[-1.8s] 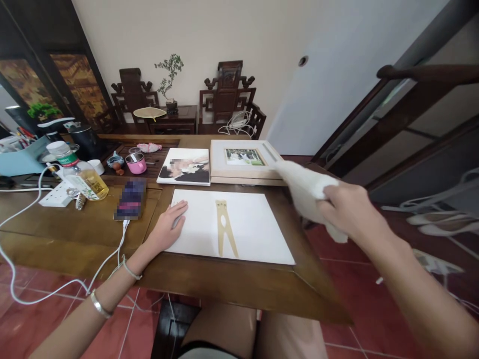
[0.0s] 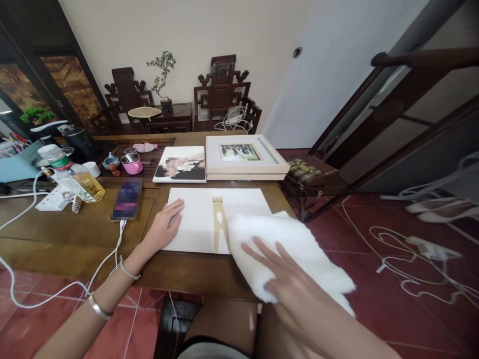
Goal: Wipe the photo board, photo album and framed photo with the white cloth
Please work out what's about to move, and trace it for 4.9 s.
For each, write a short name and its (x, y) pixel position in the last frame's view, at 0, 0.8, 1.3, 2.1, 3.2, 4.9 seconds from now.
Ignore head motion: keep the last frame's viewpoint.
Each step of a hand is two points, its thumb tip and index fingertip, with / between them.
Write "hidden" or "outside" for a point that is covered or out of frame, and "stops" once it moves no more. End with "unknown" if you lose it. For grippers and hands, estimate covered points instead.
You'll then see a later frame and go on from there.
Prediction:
white cloth: (284, 256) (277, 242) (248, 202) (231, 205) (217, 196) (191, 190)
photo board with wooden stand: (216, 220) (215, 221) (215, 222) (207, 232) (236, 224) (227, 219)
right hand: (285, 297)/(269, 303) (272, 274)/(262, 283) (241, 223)/(229, 226) (227, 233)/(215, 232) (198, 216)/(192, 211) (183, 204)/(176, 210)

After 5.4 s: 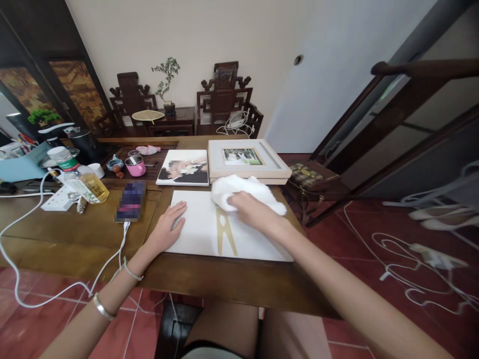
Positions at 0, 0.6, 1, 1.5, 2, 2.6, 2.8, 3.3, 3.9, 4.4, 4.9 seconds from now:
white cloth: (244, 192) (277, 213) (261, 209) (272, 225) (272, 225) (249, 203) (245, 206) (245, 231) (241, 254) (220, 201) (229, 239)
photo board with wooden stand: (223, 225) (223, 225) (221, 225) (220, 225) (220, 225) (214, 227) (212, 228) (200, 222) (220, 210) (234, 227) (221, 203)
right hand: (245, 210)/(233, 215) (284, 233)/(276, 243) (259, 235)/(247, 238) (280, 257)/(263, 262) (275, 258)/(259, 263) (239, 222)/(228, 219) (231, 228)/(221, 225) (242, 261)/(225, 261) (218, 286)/(214, 287) (201, 221)/(196, 215) (213, 273)/(207, 269)

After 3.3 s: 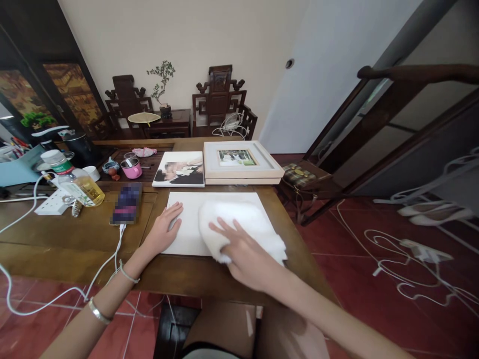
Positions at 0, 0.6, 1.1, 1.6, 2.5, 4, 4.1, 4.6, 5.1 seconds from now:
white cloth: (239, 230) (237, 253) (216, 202) (225, 239) (228, 217) (265, 212) (259, 201) (267, 234) (267, 224)
photo board with wooden stand: (196, 223) (216, 210) (230, 227) (216, 204) (200, 227) (216, 224) (218, 225) (212, 223) (212, 226)
right hand: (237, 261)/(221, 261) (214, 286)/(211, 287) (197, 222)/(192, 216) (209, 273)/(203, 270) (225, 235)/(215, 236) (267, 240)/(255, 244) (258, 224)/(247, 227) (286, 275)/(270, 281) (266, 258)/(252, 264)

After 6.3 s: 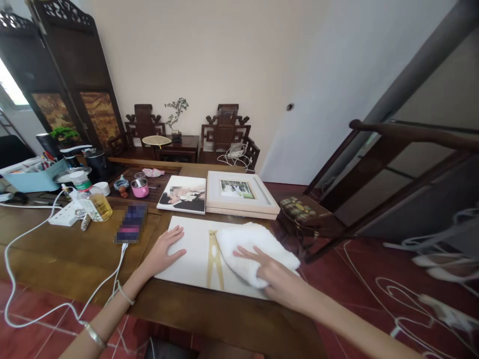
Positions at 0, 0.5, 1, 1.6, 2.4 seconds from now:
white cloth: (256, 253) (263, 273) (264, 262) (253, 235) (200, 235)
photo board with wooden stand: (209, 255) (207, 254) (213, 255) (215, 255) (227, 252)
left hand: (186, 251)/(187, 232) (187, 250)/(188, 232) (186, 248)/(187, 230) (185, 246)/(188, 230) (171, 231)/(175, 220)
right hand: (272, 284)/(258, 290) (263, 308)/(254, 318) (259, 290)/(248, 294) (249, 260)/(237, 262) (189, 264)/(181, 260)

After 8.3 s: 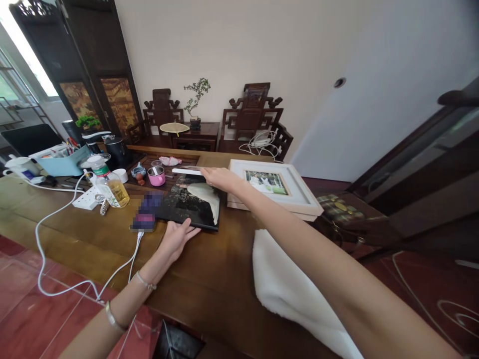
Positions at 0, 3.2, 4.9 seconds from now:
photo board with wooden stand: (190, 203) (203, 199) (203, 199)
white wedding photo album: (193, 172) (209, 181) (209, 181)
framed wedding photo with green lawn: (268, 183) (269, 180) (215, 277)
left hand: (191, 218)/(180, 222) (241, 181)/(227, 180) (166, 273)/(160, 265)
right hand: (207, 177)/(203, 175) (297, 198)/(302, 193) unknown

